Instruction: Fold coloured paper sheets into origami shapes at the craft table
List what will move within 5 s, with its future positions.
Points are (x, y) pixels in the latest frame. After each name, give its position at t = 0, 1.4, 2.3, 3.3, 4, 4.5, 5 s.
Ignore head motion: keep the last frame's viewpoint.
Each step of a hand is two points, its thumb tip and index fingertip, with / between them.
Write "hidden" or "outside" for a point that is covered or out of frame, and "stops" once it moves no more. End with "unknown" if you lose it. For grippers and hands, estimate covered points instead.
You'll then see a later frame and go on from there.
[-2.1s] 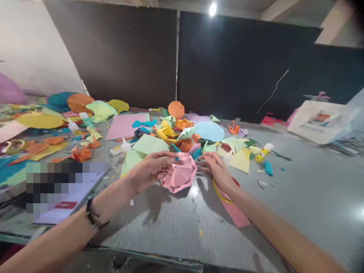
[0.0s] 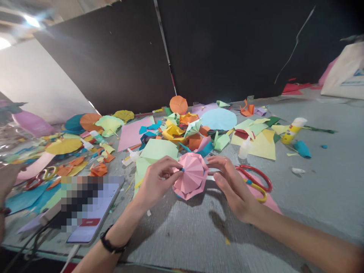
left hand: (184, 171)/(184, 170) (186, 177)/(192, 179) (183, 175)/(188, 169) unknown

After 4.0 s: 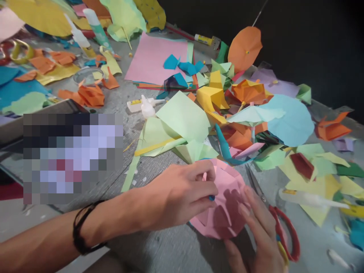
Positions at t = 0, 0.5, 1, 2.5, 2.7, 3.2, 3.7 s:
left hand: (211, 196)/(212, 200) (215, 204)/(217, 208) (215, 197)/(222, 203) (215, 195)/(228, 193) (216, 196)/(228, 193) (221, 199)/(231, 193) (224, 198)/(229, 202)
right hand: (230, 229)/(236, 208) (229, 222)/(242, 194) (230, 222)/(243, 194) (230, 223)/(244, 198) (231, 224)/(245, 199) (258, 241)/(265, 218) (354, 237)/(353, 230)

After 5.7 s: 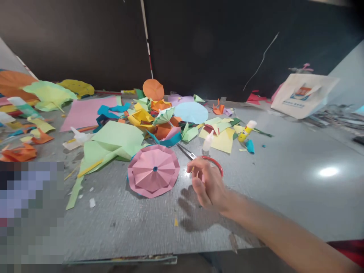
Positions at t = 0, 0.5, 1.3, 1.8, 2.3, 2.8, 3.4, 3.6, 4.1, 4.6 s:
right hand: (193, 179)/(188, 171) (195, 177)/(189, 169) (189, 171)/(183, 175) (186, 172)/(184, 173) (183, 180)/(182, 178) (184, 180)/(182, 181) (179, 183)/(178, 166) (180, 183)/(178, 167) (172, 164)/(170, 151) (151, 138)/(152, 140)

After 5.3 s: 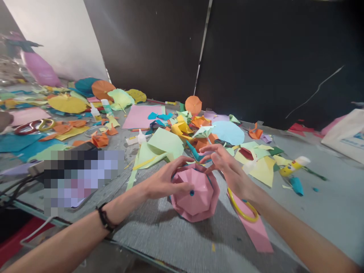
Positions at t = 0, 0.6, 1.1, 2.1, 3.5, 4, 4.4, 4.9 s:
pink layered origami top with blue tip: (195, 193) (192, 194) (190, 195) (190, 201) (190, 204) stops
left hand: (195, 187)/(197, 164) (195, 182)/(198, 171) (194, 178)/(186, 179) (195, 182)/(190, 181) (191, 211)/(197, 183) (191, 213)/(197, 185) (193, 213)/(199, 184) (193, 203)/(196, 181)
right hand: (212, 151)/(201, 152) (215, 151)/(204, 152) (211, 157)/(201, 159) (192, 175)/(189, 161) (193, 172)/(189, 163) (194, 174)/(188, 164) (194, 173)/(188, 161) (188, 188)/(189, 163)

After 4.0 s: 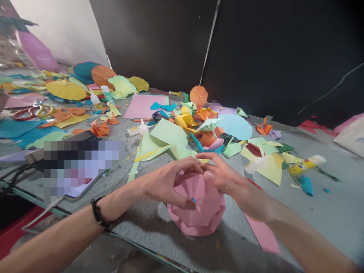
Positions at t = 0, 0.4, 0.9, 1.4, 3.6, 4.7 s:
left hand: (196, 211)/(204, 181) (198, 212)/(206, 180) (200, 201)/(202, 177) (188, 190)/(199, 175) (192, 185)/(203, 174) (197, 184)/(201, 174)
right hand: (202, 171)/(194, 159) (203, 169)/(195, 155) (195, 185)/(195, 157) (191, 195)/(191, 159) (267, 124)/(237, 150) (211, 207)/(208, 188)

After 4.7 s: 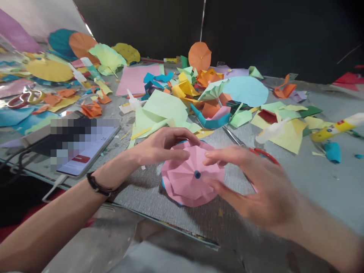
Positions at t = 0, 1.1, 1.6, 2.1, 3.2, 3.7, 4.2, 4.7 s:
pink layered origami top with blue tip: (193, 174) (193, 151) (195, 159) (198, 166) (204, 168) (205, 167) (204, 167) (204, 170)
left hand: (194, 156)/(200, 146) (187, 129)/(181, 133) (191, 134)/(184, 126) (186, 155)/(193, 131) (186, 154)/(205, 132) (191, 156)/(206, 141) (197, 159)/(203, 140) (195, 157)/(199, 144)
right hand: (210, 179)/(204, 158) (218, 156)/(222, 147) (228, 149)/(229, 137) (228, 151)/(226, 138) (214, 181)/(212, 168) (213, 176)/(210, 166) (212, 177)/(209, 167) (210, 180)/(205, 170)

